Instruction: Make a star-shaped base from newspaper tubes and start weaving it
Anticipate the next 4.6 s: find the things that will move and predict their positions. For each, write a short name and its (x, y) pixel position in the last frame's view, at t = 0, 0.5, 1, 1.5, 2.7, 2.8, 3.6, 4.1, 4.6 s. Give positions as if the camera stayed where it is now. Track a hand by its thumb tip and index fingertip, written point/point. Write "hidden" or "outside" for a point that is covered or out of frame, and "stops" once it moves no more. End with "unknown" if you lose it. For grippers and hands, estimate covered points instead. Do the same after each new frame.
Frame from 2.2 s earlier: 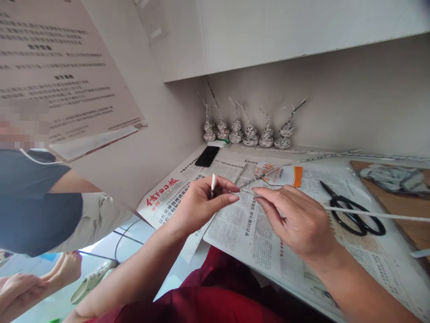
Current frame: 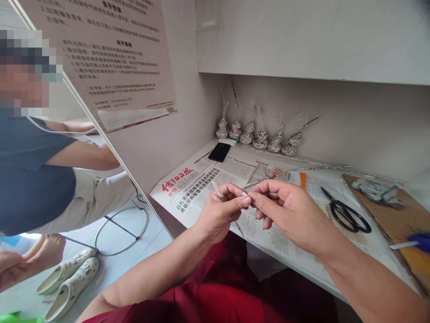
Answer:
short white paper tube: (222, 196) (213, 195) (215, 202) (226, 220) (252, 208) (253, 208) (257, 216) (260, 216) (264, 212)
long rolled newspaper tube: (259, 206) (258, 214) (285, 271) (303, 321) (277, 217) (277, 216) (335, 300) outside (336, 310)
left hand: (253, 198)/(241, 199) (241, 194)/(234, 195) (243, 207)/(234, 205) (261, 243)/(245, 228) (282, 211)/(271, 212) (284, 210)/(272, 212) (292, 225)/(283, 221) (293, 222)/(287, 224) (296, 222)/(291, 223)
right hand: (248, 193)/(248, 200) (236, 190)/(240, 199) (234, 201)/(240, 213) (250, 232)/(252, 245) (276, 219)/(276, 218) (277, 219)/(277, 220) (292, 226)/(289, 229) (295, 231)/(292, 228) (299, 230)/(294, 217)

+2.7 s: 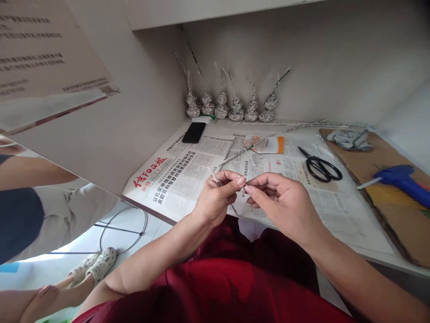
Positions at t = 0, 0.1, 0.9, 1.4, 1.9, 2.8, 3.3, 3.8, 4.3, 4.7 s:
short white paper tube: (219, 184) (220, 183) (225, 191) (228, 190) (233, 185) (240, 183) (240, 183) (240, 186) (242, 180) (243, 183)
long rolled newspaper tube: (245, 187) (246, 186) (299, 251) (332, 301) (301, 259) (268, 193) (266, 191) (267, 192) (313, 262) (309, 258)
left hand: (248, 179)/(240, 183) (250, 178)/(242, 183) (258, 191)/(253, 189) (260, 188)/(255, 191) (265, 187)/(262, 189) (268, 187)/(267, 194) (263, 188)/(266, 194) (275, 186)/(266, 196) (273, 184)/(266, 194) (270, 193)/(270, 196)
right hand: (243, 190)/(245, 187) (244, 189)/(247, 189) (259, 192)/(259, 195) (263, 196)/(261, 193) (269, 194)/(264, 183) (277, 196)/(267, 189) (274, 200)/(262, 190) (276, 200)/(263, 192) (276, 196)/(273, 198) (276, 196)/(273, 197)

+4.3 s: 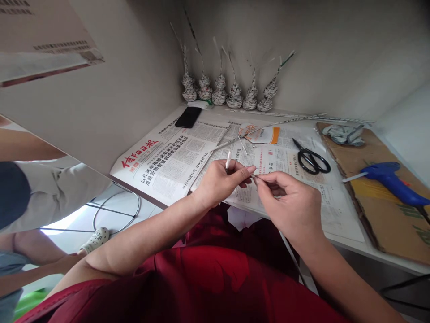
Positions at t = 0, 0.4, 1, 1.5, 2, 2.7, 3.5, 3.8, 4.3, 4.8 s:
short white paper tube: (228, 164) (230, 168) (232, 167) (231, 166) (229, 166) (220, 167) (219, 164) (222, 167) (235, 174) (251, 191)
long rolled newspaper tube: (285, 242) (282, 239) (277, 239) (259, 190) (252, 179) (281, 234) (272, 234) (251, 181) (289, 200) (319, 218)
left hand: (258, 168)/(251, 179) (255, 178)/(254, 182) (252, 178)/(253, 182) (248, 177)/(250, 184) (255, 173)/(249, 185) (252, 177)/(247, 181) (251, 176)/(244, 178) (253, 178)/(245, 182) (259, 181)/(254, 181) (253, 196)/(269, 188)
right hand: (260, 182)/(256, 183) (260, 181)/(257, 182) (259, 181)/(255, 180) (258, 183)/(250, 180) (255, 188)/(249, 187) (247, 183)/(246, 179) (246, 184)/(247, 188) (247, 184)/(248, 188) (265, 190)/(265, 190) (293, 203)/(286, 203)

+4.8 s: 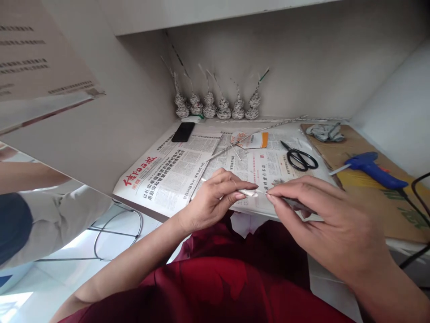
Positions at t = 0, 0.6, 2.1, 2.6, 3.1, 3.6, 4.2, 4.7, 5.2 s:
short white paper tube: (243, 192) (234, 185) (217, 180) (220, 173) (211, 168) (210, 169) (211, 165) (213, 167) (212, 169)
long rolled newspaper tube: (299, 206) (294, 202) (255, 191) (292, 197) (295, 198) (281, 192) (275, 187) stops
left hand: (245, 196)/(258, 187) (238, 191)/(248, 179) (220, 181)/(224, 177) (222, 176)/(225, 172) (226, 177)/(231, 172) (224, 178)/(230, 172) (225, 174)/(232, 169) (227, 175)/(232, 170) (228, 175)/(231, 172)
right hand: (278, 198)/(271, 197) (270, 191)/(262, 196) (244, 183)/(239, 191) (243, 177)/(236, 182) (244, 177)/(238, 181) (245, 178)/(236, 176) (244, 177)/(241, 174) stops

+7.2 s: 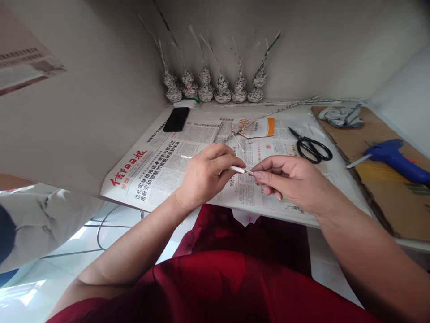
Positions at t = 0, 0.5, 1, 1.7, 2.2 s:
short white paper tube: (232, 168) (228, 167) (225, 171) (227, 173) (243, 174)
long rolled newspaper tube: (312, 208) (324, 245) (291, 213) (298, 204) (315, 210)
left hand: (236, 164)/(245, 166) (254, 171)/(253, 164) (261, 176)/(259, 179) (280, 178)/(268, 179) (294, 177)/(277, 180)
right hand: (252, 173)/(252, 176) (260, 176)/(259, 182) (266, 182)/(264, 187) (283, 193)/(279, 195) (284, 190)/(282, 196)

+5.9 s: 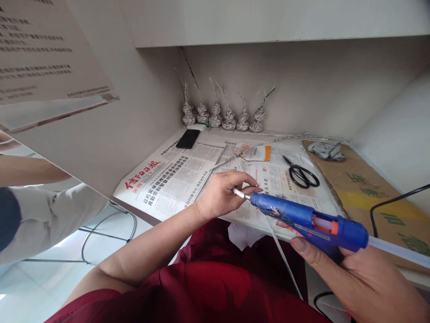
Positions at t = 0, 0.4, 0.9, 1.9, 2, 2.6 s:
blue hot glue gun: (310, 223) (299, 232) (296, 230) (323, 222) (315, 221) (329, 211)
right hand: (291, 239)/(284, 217) (289, 248)/(282, 227) (284, 239)/(291, 244) (303, 244)/(301, 251) (297, 239)/(294, 246) (308, 224)/(317, 242)

